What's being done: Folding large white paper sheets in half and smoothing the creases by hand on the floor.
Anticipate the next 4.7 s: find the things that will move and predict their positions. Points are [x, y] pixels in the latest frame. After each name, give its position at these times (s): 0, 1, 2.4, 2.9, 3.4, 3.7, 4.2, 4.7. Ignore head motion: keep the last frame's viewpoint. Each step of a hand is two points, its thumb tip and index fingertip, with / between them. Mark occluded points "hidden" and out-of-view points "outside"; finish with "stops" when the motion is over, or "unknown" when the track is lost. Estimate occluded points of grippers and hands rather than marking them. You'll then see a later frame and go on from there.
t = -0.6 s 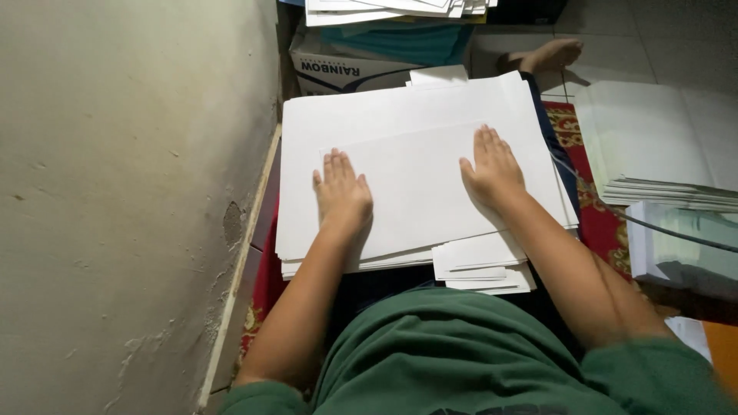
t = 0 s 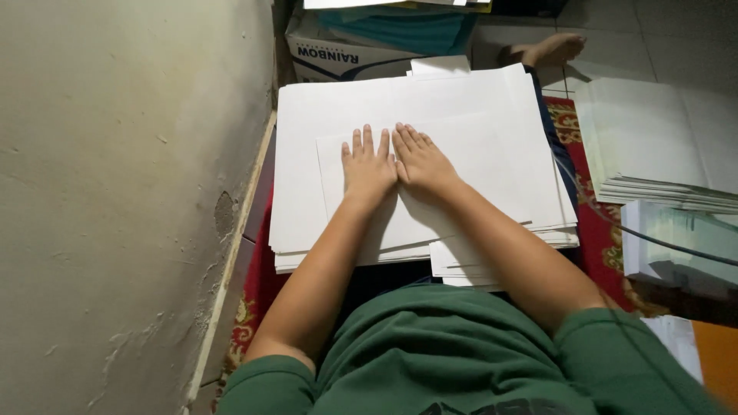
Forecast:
left hand: [392, 159]/[384, 134] [365, 163]/[346, 141] [374, 157]/[361, 136] [416, 191]/[396, 163] [368, 164]/[347, 142] [367, 164]/[350, 142] [421, 218]/[418, 189] [366, 156]/[352, 134]
right hand: [396, 166]/[399, 133] [379, 160]/[384, 127] [388, 151]/[403, 118] [476, 160]/[498, 136] [439, 166]/[464, 136] [390, 161]/[395, 131] [480, 198]/[501, 171] [394, 169]/[410, 139]

